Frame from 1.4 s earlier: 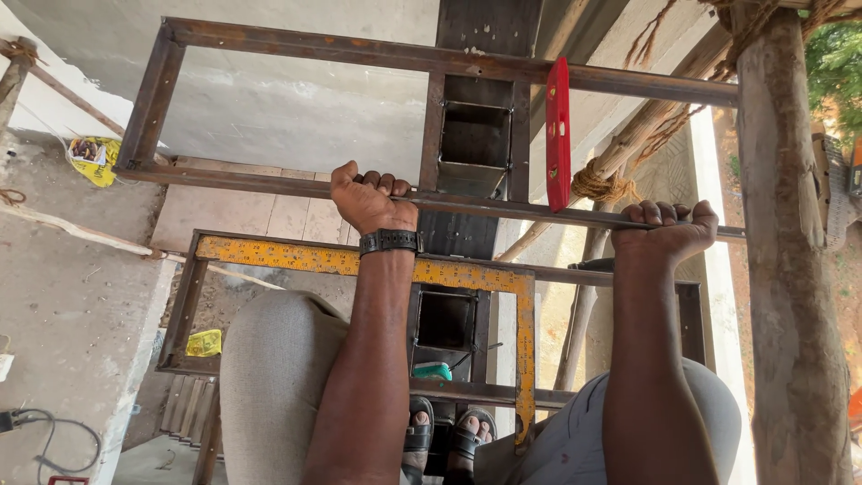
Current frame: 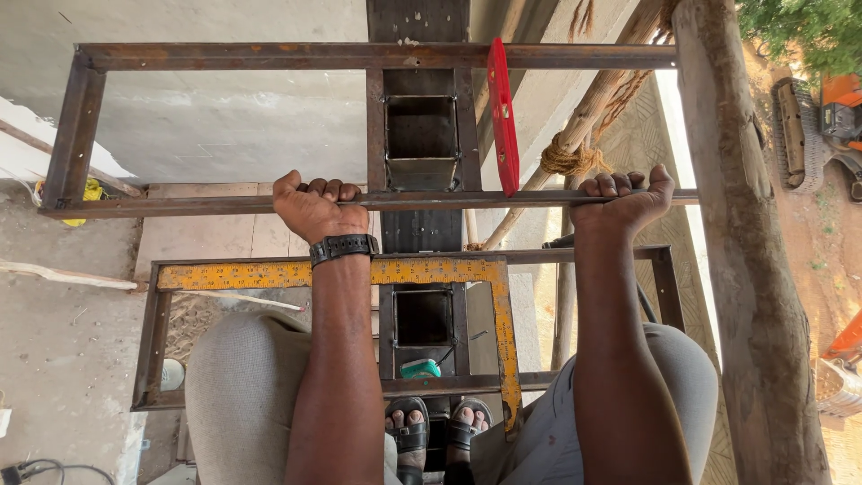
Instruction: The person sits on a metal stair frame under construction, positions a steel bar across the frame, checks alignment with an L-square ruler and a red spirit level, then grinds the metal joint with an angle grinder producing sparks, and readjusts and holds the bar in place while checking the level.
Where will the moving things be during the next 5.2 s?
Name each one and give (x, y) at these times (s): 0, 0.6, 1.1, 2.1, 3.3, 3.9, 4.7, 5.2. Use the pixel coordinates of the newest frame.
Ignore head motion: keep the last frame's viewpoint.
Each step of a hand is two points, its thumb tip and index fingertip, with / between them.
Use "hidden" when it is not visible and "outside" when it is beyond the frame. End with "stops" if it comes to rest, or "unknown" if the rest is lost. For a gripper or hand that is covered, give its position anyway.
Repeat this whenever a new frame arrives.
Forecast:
yellow L-square ruler: (404, 271) (404, 271) (404, 271) (404, 271) (404, 271) (404, 271) (411, 268) (416, 301)
left hand: (295, 175)/(301, 188) (293, 176)/(299, 184) (292, 176)/(299, 187) (258, 177)/(300, 190) (295, 173)/(305, 198) (302, 174)/(308, 201) (306, 172)/(313, 201) (310, 170)/(318, 194)
right hand: (663, 169)/(638, 184) (666, 168)/(640, 183) (666, 168)/(640, 182) (663, 168)/(636, 180) (677, 174)/(636, 182) (546, 249)/(545, 252) (487, 289)/(506, 287) (508, 343)/(512, 343)

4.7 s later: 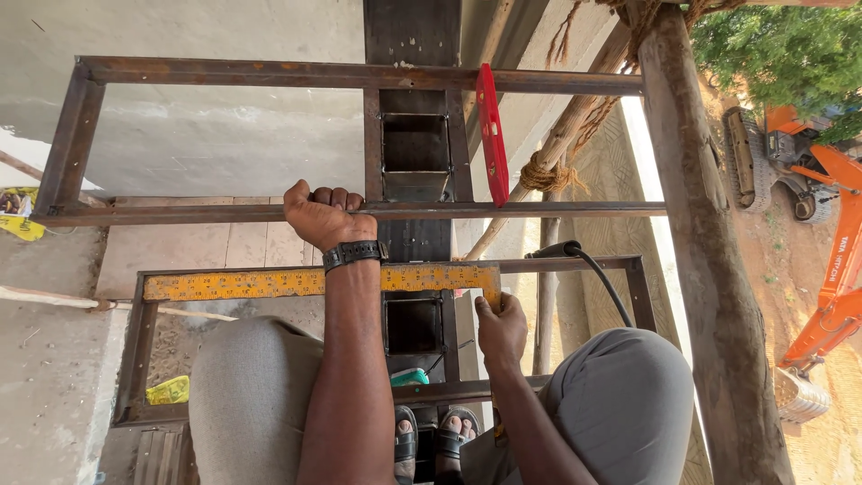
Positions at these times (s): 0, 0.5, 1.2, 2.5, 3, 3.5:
yellow L-square ruler: (404, 279) (413, 310) (408, 281) hidden hidden hidden
right hand: (479, 299)/(497, 297) (502, 351)/(506, 351) (477, 327)/(491, 333) unknown

